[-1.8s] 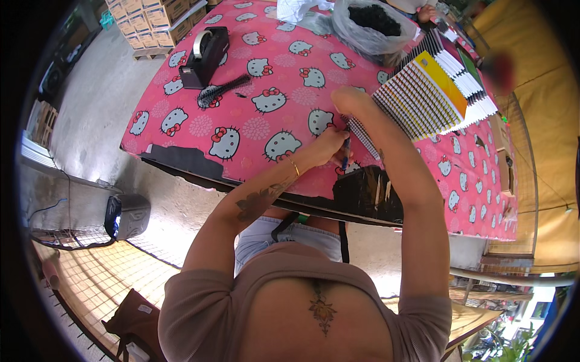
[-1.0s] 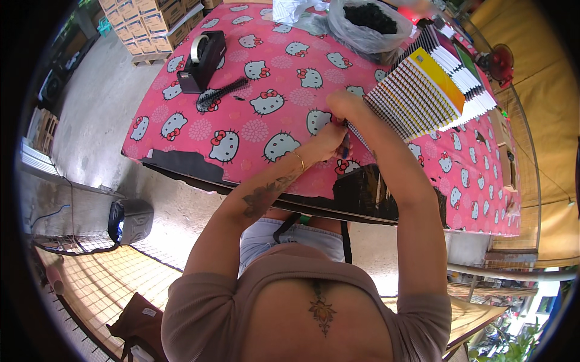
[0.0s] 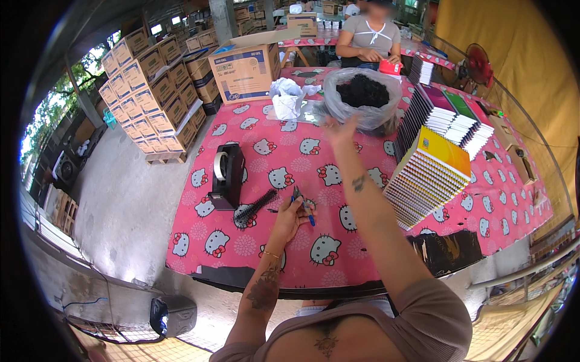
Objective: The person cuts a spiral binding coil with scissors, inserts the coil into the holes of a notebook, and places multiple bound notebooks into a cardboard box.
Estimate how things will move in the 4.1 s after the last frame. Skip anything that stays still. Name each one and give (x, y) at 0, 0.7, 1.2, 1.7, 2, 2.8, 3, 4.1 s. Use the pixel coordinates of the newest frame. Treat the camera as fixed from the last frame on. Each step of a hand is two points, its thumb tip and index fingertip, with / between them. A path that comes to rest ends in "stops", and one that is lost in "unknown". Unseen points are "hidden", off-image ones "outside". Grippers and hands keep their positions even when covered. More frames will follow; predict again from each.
blue-handled cutters: (302, 203) (377, 192) (392, 179) (393, 182) (394, 187) (391, 189) (385, 187) (386, 196)
left hand: (298, 198)/(305, 199) (367, 190)/(373, 185) (387, 180)/(389, 172) (389, 183)/(392, 179) (388, 185)/(392, 180) (383, 185)/(389, 188) (392, 191)/(387, 181) (386, 197)/(387, 194)
right hand: (358, 113)/(340, 114) (422, 158)/(410, 130) (411, 169)/(404, 151) stops

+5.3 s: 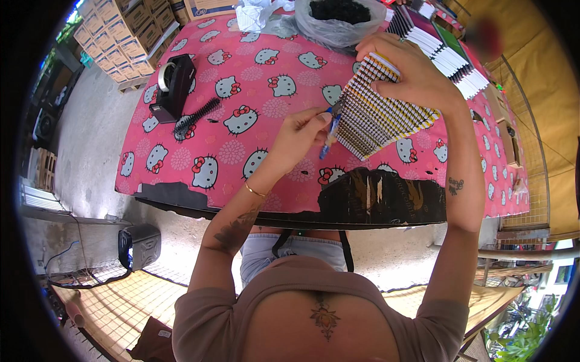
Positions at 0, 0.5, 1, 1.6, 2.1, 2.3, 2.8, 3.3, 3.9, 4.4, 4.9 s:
blue-handled cutters: (333, 119) (334, 119) (325, 114) (327, 115) (326, 116) (331, 122) (332, 124) (327, 121) (328, 131) stops
left hand: (327, 115)/(335, 115) (327, 116)/(335, 117) (330, 119)/(326, 113) (328, 122)/(327, 118) (330, 122)/(321, 112) (323, 115)/(330, 122) (321, 120)/(330, 128) (325, 128)/(327, 131) (322, 126)/(328, 133) (322, 128)/(331, 132) (320, 125)/(326, 135)

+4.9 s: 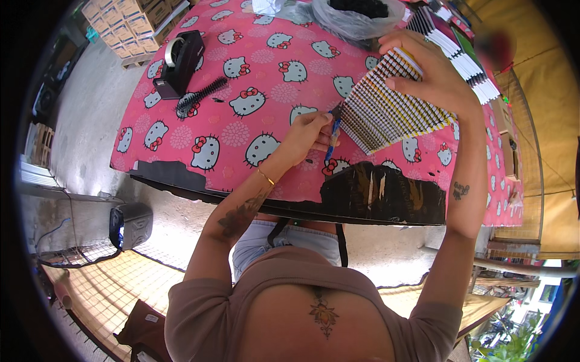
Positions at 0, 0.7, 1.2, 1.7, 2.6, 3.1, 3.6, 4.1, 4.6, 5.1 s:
blue-handled cutters: (334, 122) (333, 119) (332, 119) (328, 128) (327, 129) (331, 124) (326, 133) (327, 133) (329, 139) (329, 134)
left hand: (329, 115)/(333, 126) (334, 124)/(325, 119) (329, 124)/(326, 123) (323, 121)/(328, 129) (320, 123)/(327, 133) (331, 130)/(330, 119) (324, 127)/(321, 141) (325, 128)/(324, 138) (327, 131)/(328, 139) (322, 123)/(327, 133)

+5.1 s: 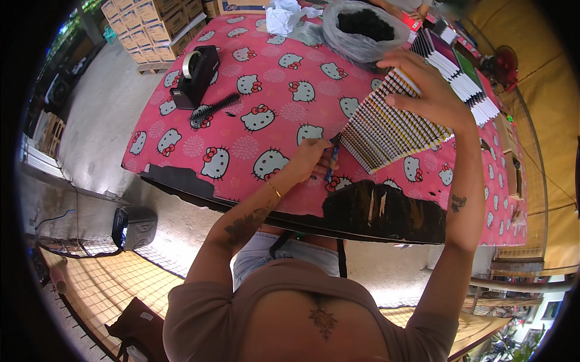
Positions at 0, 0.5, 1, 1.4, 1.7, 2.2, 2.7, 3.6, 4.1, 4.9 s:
blue-handled cutters: (333, 152) (329, 153) (331, 142) (330, 153) (332, 152) (332, 142) (335, 143) (306, 134) (289, 130) (289, 130)
stack of yellow spiral notebooks: (390, 124) (390, 124) (390, 124) (390, 124) (390, 124) (390, 124) (390, 124) (390, 124) (390, 124) (442, 130)
left hand: (328, 142)/(332, 151) (328, 144)/(328, 152) (329, 143)/(325, 148) (326, 141)/(329, 152) (327, 142)/(330, 152) (330, 145)/(324, 146) (332, 152)/(325, 153) (332, 151)/(323, 152) (349, 152)/(345, 139) (398, 171)/(395, 155)
right hand: (390, 99)/(385, 65) (391, 99)/(384, 65) (390, 98)/(384, 64) (392, 96)/(385, 64) (391, 97)/(385, 64) (391, 96)/(386, 64) (388, 93)/(383, 63) (431, 49)/(413, 39) (422, 144)/(406, 141) (432, 170)/(423, 167)

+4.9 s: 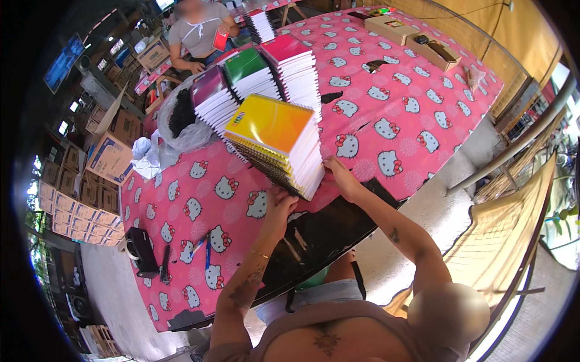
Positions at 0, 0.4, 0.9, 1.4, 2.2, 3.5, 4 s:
stack of yellow spiral notebooks: (276, 143) (352, 105) (366, 95) (368, 70) (330, 61) (320, 56) (320, 56)
left hand: (294, 198)/(285, 185) (344, 166)/(337, 156) (333, 126)/(344, 126) (333, 104)/(343, 104) (334, 159)/(316, 146) (223, 284)/(207, 282) (165, 296)/(154, 294)
right hand: (326, 161)/(320, 164) (377, 142)/(370, 143) (380, 121)/(371, 124) (379, 93)/(364, 92) (345, 87)/(335, 92) (351, 100)/(353, 97) (321, 133)/(323, 124)

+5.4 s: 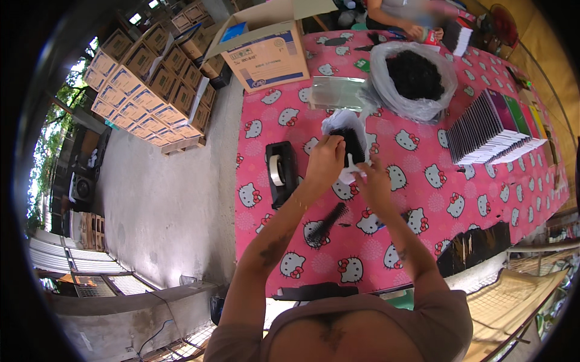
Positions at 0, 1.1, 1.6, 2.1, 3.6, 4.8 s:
small white plastic bag: (346, 136) (351, 148) (417, 152) (439, 196) (453, 254) (453, 254)
thick bundle of black spiral coils: (349, 145) (353, 151) (342, 258) (347, 266) (373, 291) (354, 285)
left hand: (346, 148)/(340, 142) (367, 153)/(361, 131) (351, 267)/(360, 252) (356, 276)/(372, 241) (327, 270)/(362, 258) (357, 292)/(383, 268)
right hand: (357, 174)/(359, 164) (362, 176)/(370, 151) (420, 188)/(441, 174) (445, 201)/(459, 195) (340, 325)/(340, 336) (326, 321)/(311, 322)

